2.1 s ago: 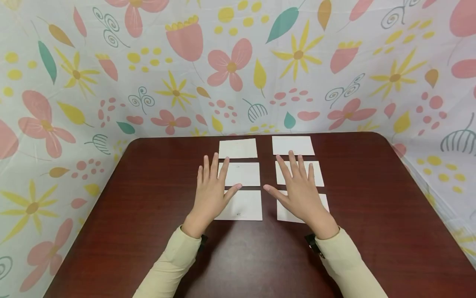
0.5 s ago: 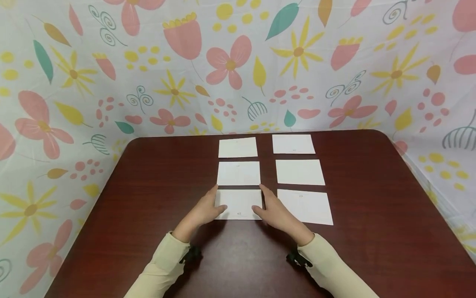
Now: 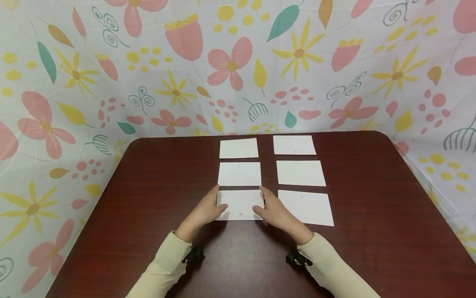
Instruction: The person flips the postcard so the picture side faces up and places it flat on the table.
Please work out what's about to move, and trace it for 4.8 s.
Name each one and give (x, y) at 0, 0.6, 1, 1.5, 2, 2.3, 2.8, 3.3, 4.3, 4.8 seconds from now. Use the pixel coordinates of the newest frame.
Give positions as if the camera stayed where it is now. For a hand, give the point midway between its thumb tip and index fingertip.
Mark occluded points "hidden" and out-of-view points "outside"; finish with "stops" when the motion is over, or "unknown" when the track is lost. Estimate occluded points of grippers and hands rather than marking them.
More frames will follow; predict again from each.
postcard with teal front and white back: (240, 204) (241, 204) (239, 197) (239, 191) (239, 189) (239, 187) (239, 184) (240, 188) (239, 205) (239, 202)
left hand: (230, 195) (227, 193) (223, 191) (223, 190) (222, 189) (221, 188) (222, 185) (224, 187) (228, 200) (229, 199)
right hand: (266, 196) (267, 193) (269, 187) (272, 184) (272, 185) (272, 184) (272, 182) (271, 185) (265, 201) (264, 200)

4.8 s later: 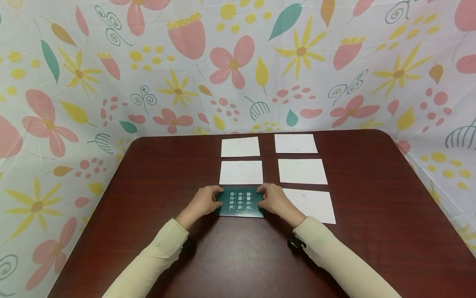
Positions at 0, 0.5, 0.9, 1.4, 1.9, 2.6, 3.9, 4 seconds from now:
postcard with teal front and white back: (242, 172) (242, 172) (242, 172) (242, 172) (241, 173) (241, 171) (240, 160) (239, 159)
left hand: (231, 197) (231, 197) (229, 194) (226, 172) (230, 168) (228, 168) (224, 157) (224, 157)
right hand: (266, 198) (266, 198) (267, 194) (269, 173) (265, 170) (269, 167) (270, 154) (270, 153)

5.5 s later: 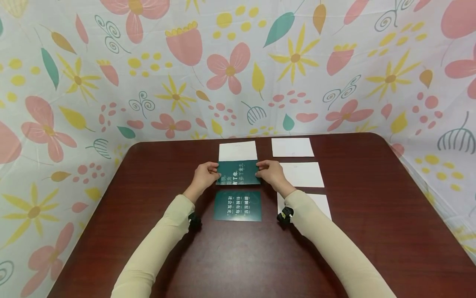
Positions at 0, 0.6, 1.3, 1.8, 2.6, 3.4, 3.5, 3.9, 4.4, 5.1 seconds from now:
left hand: (228, 170) (229, 171) (230, 172) (231, 173) (223, 153) (228, 148) (228, 148) (225, 147) (226, 142) (225, 136)
right hand: (264, 169) (263, 172) (263, 172) (264, 172) (266, 150) (262, 149) (262, 149) (262, 147) (263, 141) (261, 135)

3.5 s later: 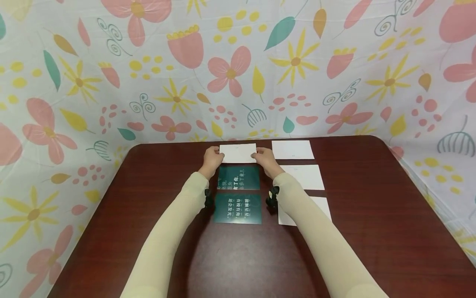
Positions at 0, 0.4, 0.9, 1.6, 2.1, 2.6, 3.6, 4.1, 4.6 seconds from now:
white postcard with printed characters: (238, 153) (236, 152) (237, 147) (236, 144) (238, 145) (241, 148) (241, 152) stops
left hand: (228, 151) (225, 149) (226, 144) (225, 138) (225, 140) (229, 147) (233, 153) stops
right hand: (262, 151) (262, 149) (263, 143) (262, 137) (265, 140) (267, 147) (266, 153) (265, 154) (264, 160)

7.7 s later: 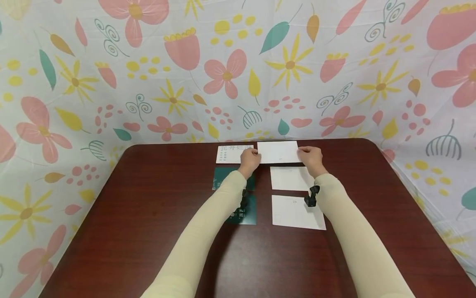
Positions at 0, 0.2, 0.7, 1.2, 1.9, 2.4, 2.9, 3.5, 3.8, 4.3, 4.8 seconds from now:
right hand: (307, 150) (306, 149) (306, 145) (310, 140) (306, 145) (305, 148) (306, 147) (306, 151) stops

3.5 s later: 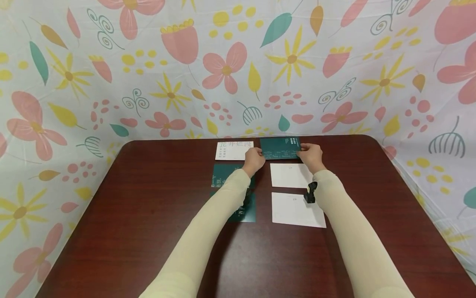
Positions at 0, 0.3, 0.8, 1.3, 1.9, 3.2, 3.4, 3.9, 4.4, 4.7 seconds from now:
postcard with white back: (293, 175) (293, 175) (293, 175) (293, 175) (293, 175) (291, 176) (290, 174) (287, 167) (286, 162) (286, 159)
left hand: (270, 153) (271, 154) (273, 155) (273, 155) (271, 153) (279, 173) (278, 171) (274, 165) (272, 161) (273, 158)
right hand: (307, 148) (307, 150) (307, 151) (307, 150) (312, 150) (318, 169) (318, 167) (317, 161) (317, 157) (319, 155)

